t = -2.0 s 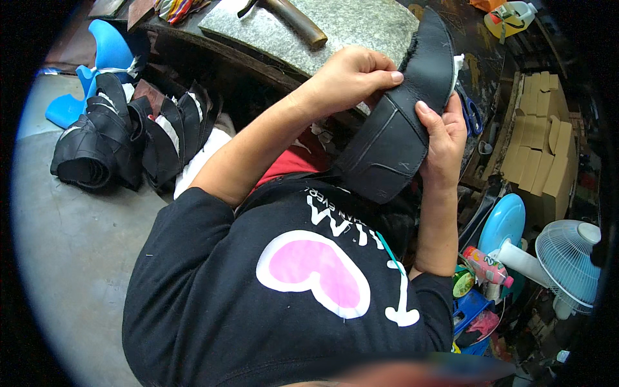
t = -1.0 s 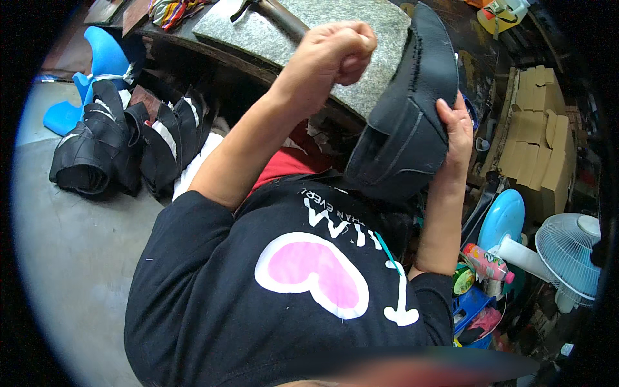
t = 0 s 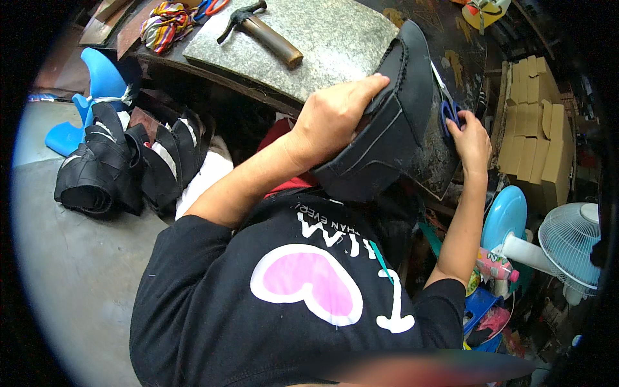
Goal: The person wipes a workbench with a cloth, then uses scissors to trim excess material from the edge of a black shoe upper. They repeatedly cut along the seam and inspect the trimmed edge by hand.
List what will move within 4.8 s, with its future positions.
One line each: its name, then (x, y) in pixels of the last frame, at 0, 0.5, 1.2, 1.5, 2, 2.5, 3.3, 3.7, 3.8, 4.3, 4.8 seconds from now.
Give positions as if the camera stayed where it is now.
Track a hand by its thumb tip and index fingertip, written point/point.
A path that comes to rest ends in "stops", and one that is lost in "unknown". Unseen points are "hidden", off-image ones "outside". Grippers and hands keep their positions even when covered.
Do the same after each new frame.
black shoe upper: (389, 118) (388, 117) (396, 131) (401, 135) (402, 134) (404, 145) (407, 151) (398, 154) (396, 153) (394, 137) (420, 139)
blue-handled scissors: (444, 97) (436, 166) (441, 194) (450, 201) (448, 194) (445, 200) (449, 202) (436, 192) (437, 189) (434, 153) (438, 176)
left hand: (375, 114)/(385, 80) (375, 130)/(392, 104) (391, 146)/(405, 121) (400, 151)/(412, 128) (398, 154)/(410, 132) (401, 160)/(414, 137) (386, 150)/(408, 126) (379, 147)/(400, 119) (380, 142)/(399, 116) (383, 129)/(395, 100) (399, 146)/(417, 119)
right hand: (453, 122)/(462, 114) (455, 203)/(419, 194) (461, 220)/(422, 234) (469, 221)/(435, 242) (470, 210)/(432, 234) (462, 217)/(429, 240) (462, 230)/(426, 240) (466, 215)/(416, 230) (468, 211)/(417, 227) (455, 181)/(407, 192) (424, 202)/(409, 205)

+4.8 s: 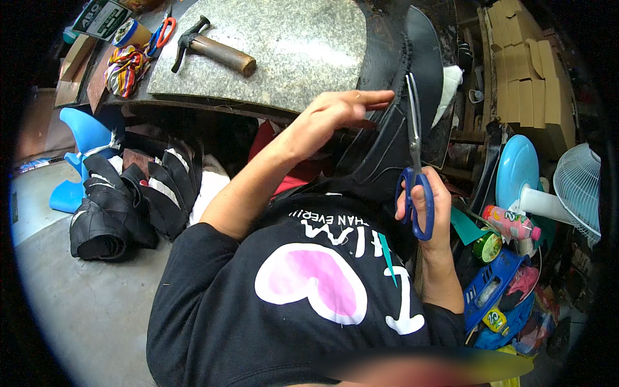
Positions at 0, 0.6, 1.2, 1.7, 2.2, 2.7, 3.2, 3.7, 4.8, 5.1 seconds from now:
black shoe upper: (399, 111) (394, 105) (391, 94) (388, 99) (389, 100) (357, 88) (368, 66) (366, 101) (359, 106) (364, 112)
blue-handled scissors: (416, 155) (410, 155) (394, 145) (410, 144) (419, 139) (433, 99) hidden hidden hidden hidden
left hand: (376, 125)/(391, 91) (376, 121)/(375, 90) (373, 124)/(370, 90) (374, 126)/(372, 92) (371, 125)/(368, 94) (334, 93)/(329, 63) (358, 77)/(344, 51) (332, 52)/(344, 62) (348, 87)/(347, 76) (356, 95)/(356, 86)
right hand: (416, 180)/(404, 185) (442, 187)/(391, 192) (416, 179)/(380, 182) (446, 173)/(392, 187) (446, 172)/(399, 177) (435, 106)/(444, 106) (380, 62)/(385, 34) (376, 66)/(377, 44) (370, 82)/(369, 65) (374, 82)/(377, 78)

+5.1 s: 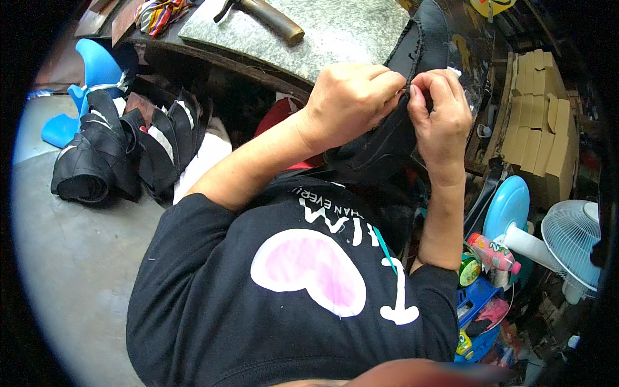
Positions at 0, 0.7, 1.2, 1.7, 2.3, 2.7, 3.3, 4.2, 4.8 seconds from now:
black shoe upper: (399, 111) (400, 110) (392, 104) (378, 89) (369, 96) (366, 93) (394, 112) (420, 123) (412, 120)
left hand: (396, 94)/(399, 85) (398, 82)/(402, 68) (394, 75)/(386, 54) (356, 52)/(360, 50) (359, 51)/(360, 40) (348, 45)/(355, 39) (364, 80)/(383, 50) (412, 76)/(416, 62) (412, 93)/(416, 79)
right hand: (415, 88)/(420, 84) (442, 94)/(455, 75) (418, 93)/(416, 70) (380, 86)/(382, 68) (364, 106)/(371, 92) (367, 108)/(372, 91) (392, 101)/(401, 76) (491, 99)/(435, 70) (448, 93)/(453, 74)

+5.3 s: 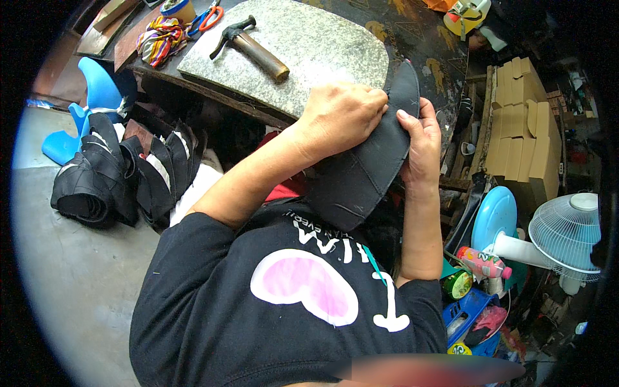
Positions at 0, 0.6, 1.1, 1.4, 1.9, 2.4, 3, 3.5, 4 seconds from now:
black shoe upper: (377, 150) (375, 156) (374, 155) (371, 154) (370, 157) (374, 165) (373, 172) (372, 169) (368, 171)
left hand: (382, 109)/(372, 105) (385, 113)/(375, 121) (378, 114)/(383, 103) (370, 105)/(371, 102) (378, 117)/(372, 109) (379, 133)/(375, 124) (377, 136)/(369, 138) (363, 114)/(366, 113) (373, 129)/(370, 138)
right hand: (401, 111)/(405, 95) (410, 108)/(412, 96) (408, 110)/(416, 101) (400, 118)/(412, 105) (404, 124)/(413, 109) (406, 134)/(417, 115) (400, 140)/(414, 118) (396, 144)/(409, 118) (395, 150)/(398, 121)

